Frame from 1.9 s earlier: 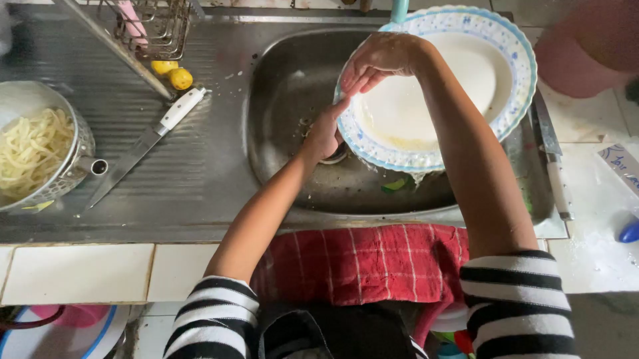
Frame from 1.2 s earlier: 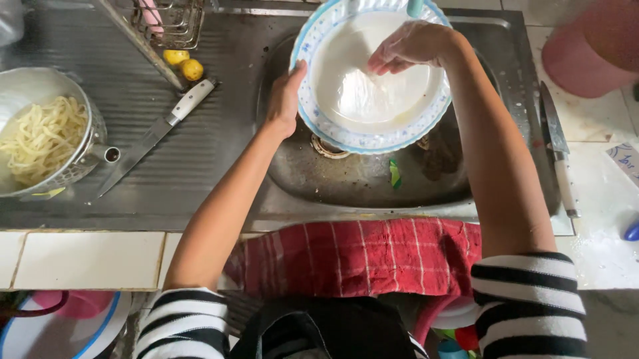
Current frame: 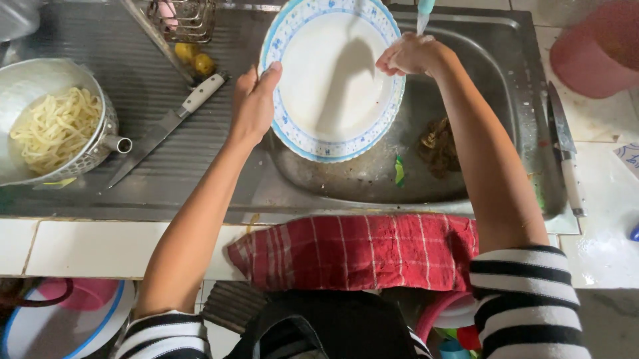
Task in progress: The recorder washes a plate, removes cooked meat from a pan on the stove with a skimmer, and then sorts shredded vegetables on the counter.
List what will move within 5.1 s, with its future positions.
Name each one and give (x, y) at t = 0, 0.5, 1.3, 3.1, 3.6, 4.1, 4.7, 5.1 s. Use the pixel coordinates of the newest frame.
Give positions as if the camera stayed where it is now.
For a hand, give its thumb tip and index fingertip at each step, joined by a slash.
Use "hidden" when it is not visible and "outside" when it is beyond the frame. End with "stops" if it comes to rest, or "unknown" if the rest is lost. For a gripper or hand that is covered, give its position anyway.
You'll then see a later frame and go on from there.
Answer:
white plate with blue floral rim: (332, 77) (319, 72) (326, 75) (266, 215) (67, 239) outside outside outside
metal colander pot of shredded vegetables: (52, 123) (52, 123) (52, 123) (52, 123) (52, 123) (52, 123) (52, 123) outside
left hand: (276, 66)/(284, 70) (261, 74)/(269, 70) (273, 78)/(275, 67) (275, 151)/(281, 89) unknown
right hand: (387, 65)/(377, 63) (391, 107)/(373, 90) (388, 43)/(392, 46) unknown

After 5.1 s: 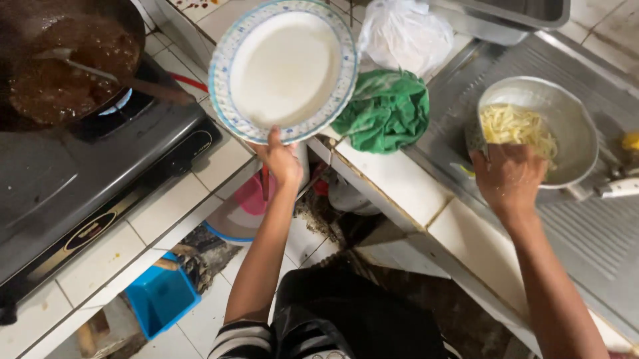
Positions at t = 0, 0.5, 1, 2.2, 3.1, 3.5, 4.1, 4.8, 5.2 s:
white plate with blue floral rim: (284, 71) (302, 45) stops
metal skimmer with wooden handle: hidden hidden hidden outside outside outside outside outside (3, 113)
metal spatula with dark handle: (115, 78) (115, 78) (115, 78) outside (172, 50) (163, 55) (163, 55) (177, 24) outside
metal colander pot of shredded vegetables: (534, 133) (478, 98) (461, 50) hidden hidden hidden hidden hidden hidden
left hand: (277, 130)/(242, 127) (296, 112)/(286, 101) (243, 171)/(245, 179) outside outside outside outside (25, 175)/(21, 179) (40, 172)/(46, 177)
right hand: (474, 159)/(491, 160) (438, 125)/(449, 128) (357, 107)/(377, 80) outside (209, 58)/(225, 60) (193, 60)/(208, 66) (197, 65)/(211, 72) (222, 36)/(237, 45) (194, 14)/(207, 25)

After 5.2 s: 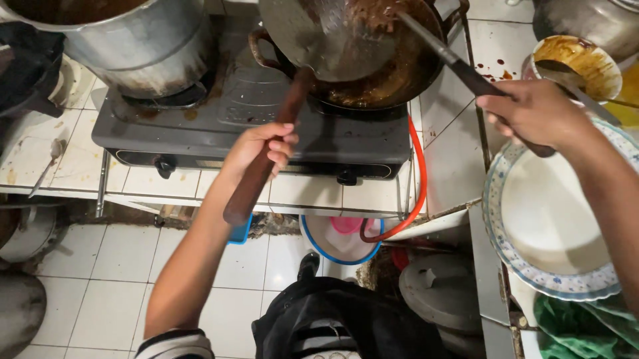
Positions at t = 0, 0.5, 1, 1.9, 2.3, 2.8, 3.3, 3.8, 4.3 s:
metal skimmer with wooden handle: (303, 78) (319, 89) (316, 91) (307, 80) (304, 66) (300, 65) (298, 67) (294, 66) (303, 83)
metal spatula with dark handle: (457, 66) (439, 66) (457, 49) (460, 64) (460, 67) (397, 113) (413, 115) (460, 99) (492, 75)
left hand: (285, 126)/(283, 130) (301, 127)/(308, 130) (307, 137)/(306, 142) (293, 133)/(297, 133) (290, 129)/(299, 122) (283, 126)/(294, 117) (282, 124)/(292, 120) (286, 124)/(291, 117) (305, 132)/(302, 133)
right hand: (482, 102)/(481, 113) (464, 103)/(475, 90) (500, 94)/(487, 59) unknown

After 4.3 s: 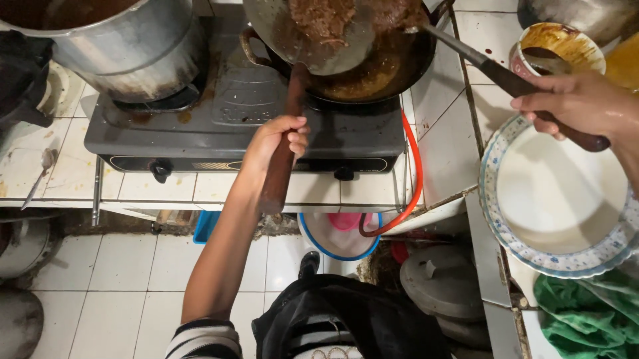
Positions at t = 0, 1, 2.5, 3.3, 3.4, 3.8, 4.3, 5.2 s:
metal skimmer with wooden handle: (299, 72) (332, 94) (306, 65) (310, 79) (313, 81) (322, 84) (313, 46) (305, 56)
metal spatula with dark handle: (485, 64) (461, 21) (423, 88) (469, 64) (460, 69) (470, 51) (456, 34) (392, 99)
left hand: (301, 121)/(297, 123) (322, 146)/(327, 138) (294, 122)/(301, 116) (310, 127)/(306, 128) (311, 126)/(308, 127) (320, 130)/(322, 128) (297, 109)/(309, 102) (298, 121)/(307, 110)
right hand: (514, 106)/(519, 117) (498, 67)/(505, 47) (443, 115)/(439, 110) (496, 103)/(496, 89) (487, 107)/(490, 88) (495, 96)/(505, 75) (477, 42)/(491, 32) (404, 114)/(417, 124)

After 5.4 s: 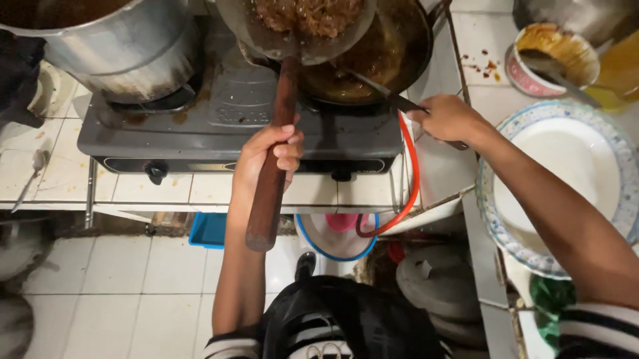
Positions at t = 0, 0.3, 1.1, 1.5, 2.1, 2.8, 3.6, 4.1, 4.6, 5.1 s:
metal skimmer with wooden handle: (291, 64) (292, 69) (286, 84) (284, 92) (326, 99) (318, 98) (308, 59) (332, 105) (363, 68) (391, 90)
metal spatula with dark handle: (394, 99) (402, 96) (439, 111) (461, 112) (407, 88) (439, 43) (419, 87) stops
black stove knob: (341, 174) (341, 174) (341, 174) (341, 174) (341, 174) (341, 174) (341, 174) (347, 182) (351, 188) (353, 191)
left hand: (288, 127)/(295, 116) (293, 128)/(297, 121) (305, 131)/(300, 132) (311, 135)/(304, 133) (328, 141)/(327, 143) (321, 132)/(318, 137) (305, 112)/(313, 107) (335, 144)/(342, 141) (333, 161)/(353, 153) (346, 199)/(339, 194)
right hand: (406, 113)/(415, 116) (411, 111)/(419, 112) (461, 138)/(467, 136) (491, 148)/(503, 135) (434, 124)/(444, 113) (482, 76)/(481, 60) (350, 61)/(333, 92) (319, 90)/(318, 109) (366, 78)/(362, 87) (403, 102)/(393, 112)

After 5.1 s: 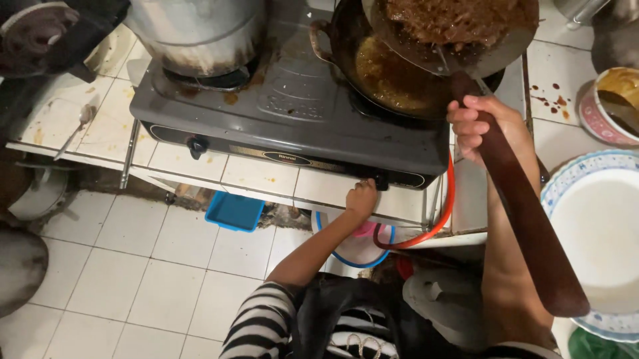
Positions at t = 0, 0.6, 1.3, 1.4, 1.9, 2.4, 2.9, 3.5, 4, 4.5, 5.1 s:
metal skimmer with wooden handle: (461, 82) (457, 83) (414, 89) (410, 80) (419, 45) (439, 12) outside outside outside (437, 2) (421, 19)
metal spatula with dark handle: (484, 88) (484, 88) (484, 88) (484, 88) (484, 88) (586, 67) (572, 6) (626, 8) (515, 71) (518, 68) (629, 82)
black stove knob: (379, 182) (387, 175) (392, 167) (392, 166) (396, 160) stops
left hand: (372, 189)/(365, 183) (394, 183)/(394, 179) (408, 98)/(426, 126) (411, 96)/(414, 121) (409, 93)/(408, 97) (423, 59)/(411, 66) (431, 45)/(427, 49) (428, 63)/(427, 61) (424, 61)/(423, 62) (417, 64)/(417, 65) (416, 67)/(411, 74)
right hand: (473, 97)/(459, 105) (470, 98)/(457, 106) (417, 96)/(408, 102) (406, 91)/(400, 99) (452, 82)/(450, 92) (602, 99)/(604, 83) (598, 27)/(594, 10) outside (514, 94)/(523, 89) (511, 89)/(524, 74) (635, 109)/outside

